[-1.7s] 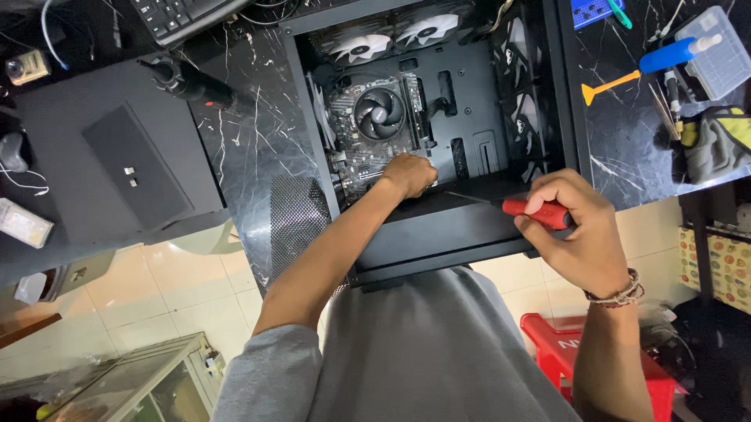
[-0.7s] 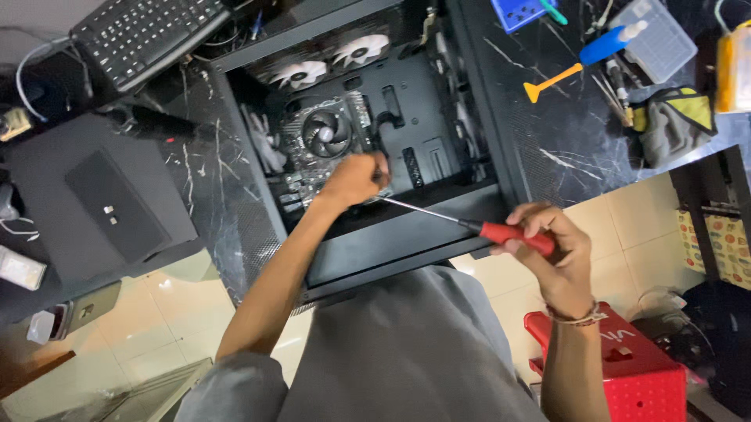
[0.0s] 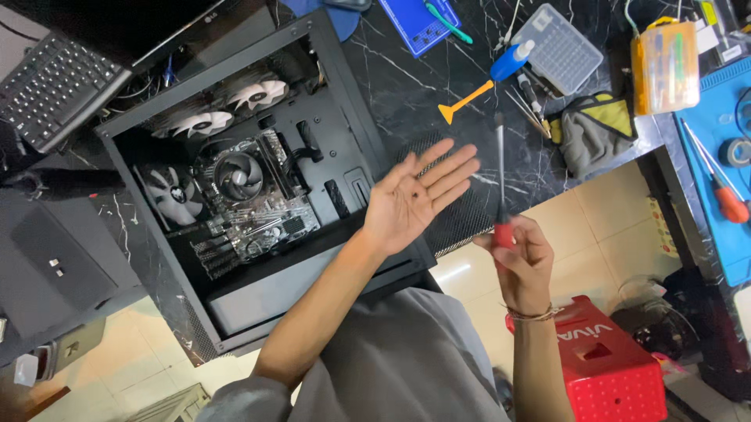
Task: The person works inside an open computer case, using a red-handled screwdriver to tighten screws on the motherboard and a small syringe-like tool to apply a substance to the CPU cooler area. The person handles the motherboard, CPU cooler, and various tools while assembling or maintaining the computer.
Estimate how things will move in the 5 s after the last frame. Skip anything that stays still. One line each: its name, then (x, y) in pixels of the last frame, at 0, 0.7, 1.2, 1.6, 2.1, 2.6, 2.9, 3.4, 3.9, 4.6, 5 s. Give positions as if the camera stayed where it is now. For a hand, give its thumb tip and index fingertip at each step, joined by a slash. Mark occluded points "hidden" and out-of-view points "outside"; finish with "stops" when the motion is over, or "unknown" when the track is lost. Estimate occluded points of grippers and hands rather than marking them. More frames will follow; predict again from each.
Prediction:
red-handled screwdriver: (502, 216) (448, 148) (455, 146) (461, 174) (476, 188) (476, 188) (476, 188) (476, 188) (476, 188) hidden hidden
slim black and silver precision screwdriver with yellow band: (530, 97) (530, 97) (530, 97) (530, 97) (530, 97) (530, 97) (527, 102) (569, 154) (511, 201) (286, 221) (298, 225)
tiny dark screw: (414, 196) (458, 181) (453, 200) (450, 213) (475, 166) hidden hidden hidden hidden hidden hidden
left hand: (412, 155)/(455, 139) (468, 180)/(489, 138) (457, 154)/(484, 134) (465, 209)/(486, 181) (474, 149)/(510, 133) (467, 129)/(480, 149) (473, 140)/(471, 167) (539, 154)/(519, 149) (481, 190)/(491, 174) (247, 216)/(250, 208) (236, 199)/(241, 211)
right hand: (497, 252)/(508, 223) (464, 202)/(479, 176) (464, 198)/(462, 183) (472, 186)/(468, 186) (540, 190)/(531, 183) (542, 162)/(531, 165) (530, 126)/(540, 117) (552, 159)/(558, 148) (523, 209)/(514, 193) (295, 223)/(285, 214) (307, 223)/(302, 219)

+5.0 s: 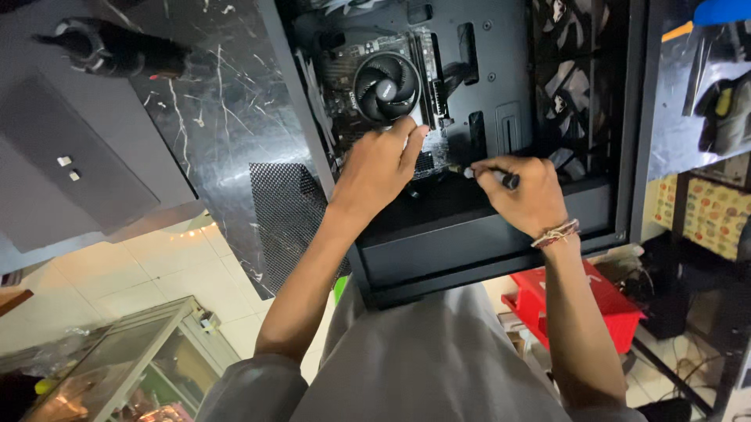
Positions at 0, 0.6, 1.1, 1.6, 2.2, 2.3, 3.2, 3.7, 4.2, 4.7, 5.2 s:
slim black and silver precision screwdriver with yellow band: (476, 173) (466, 168) (463, 169) (460, 170) (458, 172) (456, 175) (452, 180) (446, 181) stops
left hand: (424, 130)/(412, 145) (418, 134)/(406, 149) (413, 127)/(406, 145) (412, 130)/(402, 146) (411, 126)/(403, 144) (411, 128)/(404, 143) (420, 153)/(407, 153) stops
right hand: (482, 171)/(472, 165) (459, 168)/(457, 168) (462, 165)/(458, 163) (462, 168)/(455, 168) (459, 167)/(454, 166) (451, 174)/(451, 171) (453, 179)/(478, 175) (447, 177)/(460, 167) (451, 170)/(465, 161) (451, 175)/(465, 164) (455, 180)/(465, 169)

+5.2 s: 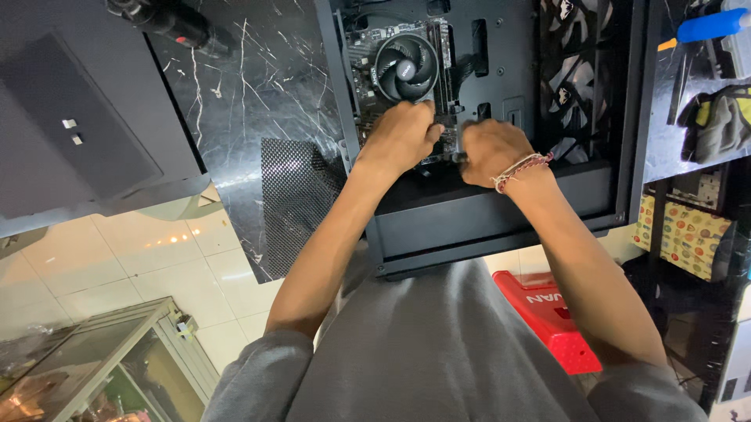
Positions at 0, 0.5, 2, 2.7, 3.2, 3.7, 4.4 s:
slim black and silver precision screwdriver with yellow band: (459, 157) (462, 156) (460, 156) (459, 157) (458, 157) (483, 152) (488, 152)
left hand: (434, 128)/(424, 124) (435, 128)/(425, 125) (435, 133)/(425, 128) (434, 130)/(423, 129) (434, 131)/(423, 130) (434, 135)/(423, 129) (428, 140)/(425, 147)
right hand: (466, 163)/(475, 155) (472, 160)/(478, 148) (466, 156)/(476, 152) (463, 158)/(478, 149) (464, 153)/(482, 150) (492, 160)/(491, 147) (491, 163)/(500, 155)

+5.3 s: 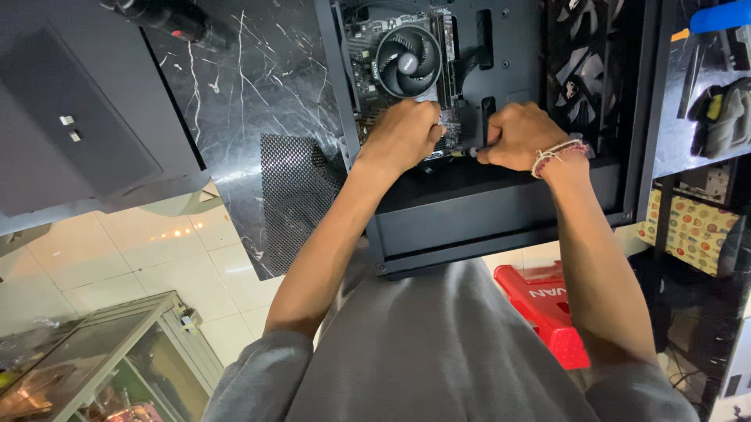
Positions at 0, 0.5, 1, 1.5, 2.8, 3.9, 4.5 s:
slim black and silver precision screwdriver with yellow band: (478, 151) (470, 152) (465, 151) (461, 151) (467, 150) (466, 153) (463, 156)
right hand: (486, 153)/(486, 147) (474, 151)/(483, 147) (471, 155)/(482, 146) (463, 143)/(481, 134) (473, 150)/(494, 160) stops

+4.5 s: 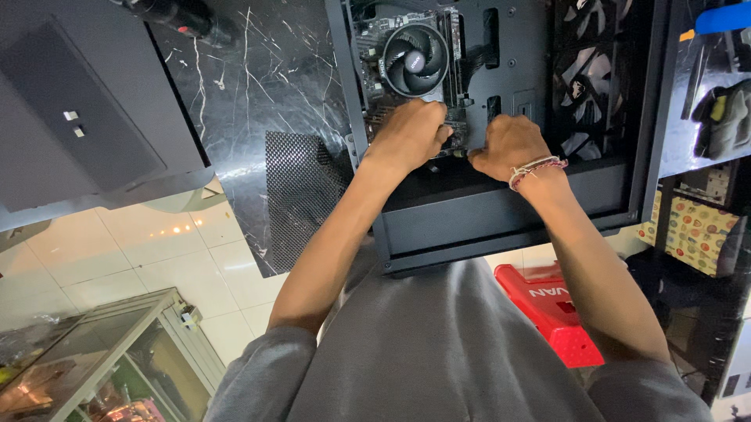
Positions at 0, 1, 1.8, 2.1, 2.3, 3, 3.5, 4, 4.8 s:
slim black and silver precision screwdriver with yellow band: (469, 154) (466, 153) (468, 153) (459, 151) (462, 151) (467, 154) (464, 151) (457, 139) hidden
right hand: (477, 149)/(492, 149) (471, 155)/(482, 145) (472, 158)/(483, 146) (466, 149)/(486, 147) (469, 148)/(484, 144) (469, 156)/(489, 147) (473, 149)/(487, 146) (459, 147)/(469, 145) (461, 144)/(471, 147)

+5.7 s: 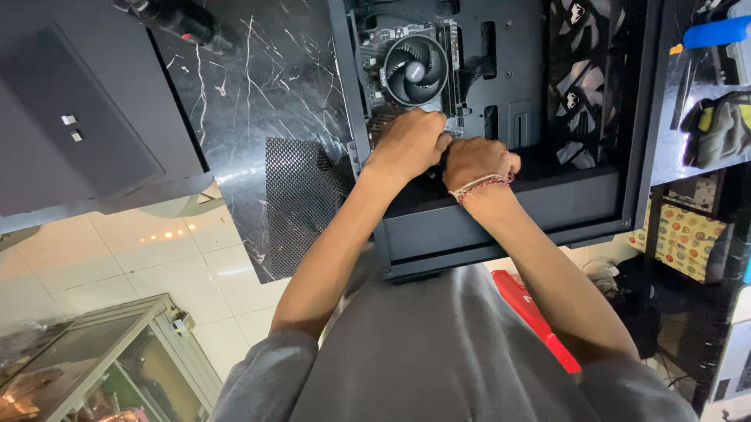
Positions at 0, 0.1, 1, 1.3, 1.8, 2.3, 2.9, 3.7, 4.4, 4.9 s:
slim black and silver precision screwdriver with yellow band: hidden hidden hidden hidden hidden hidden hidden (486, 160) (508, 161) (508, 161)
left hand: (445, 139)/(433, 139) (444, 137)/(434, 138) (443, 135)/(433, 138) (438, 135)/(432, 138) (441, 133)/(432, 138) (445, 134)/(436, 136) (446, 137)/(434, 136) (440, 139)/(432, 139) (432, 165)/(427, 161) (431, 165)/(430, 169)
right hand: (462, 149)/(468, 161) (456, 145)/(460, 158) (455, 148)/(461, 160) (442, 138)/(461, 147) (457, 136)/(464, 151) (462, 132)/(469, 144) (466, 137)/(477, 149) (489, 164)/(490, 157) (509, 171)/(513, 160) (510, 167)/(511, 159)

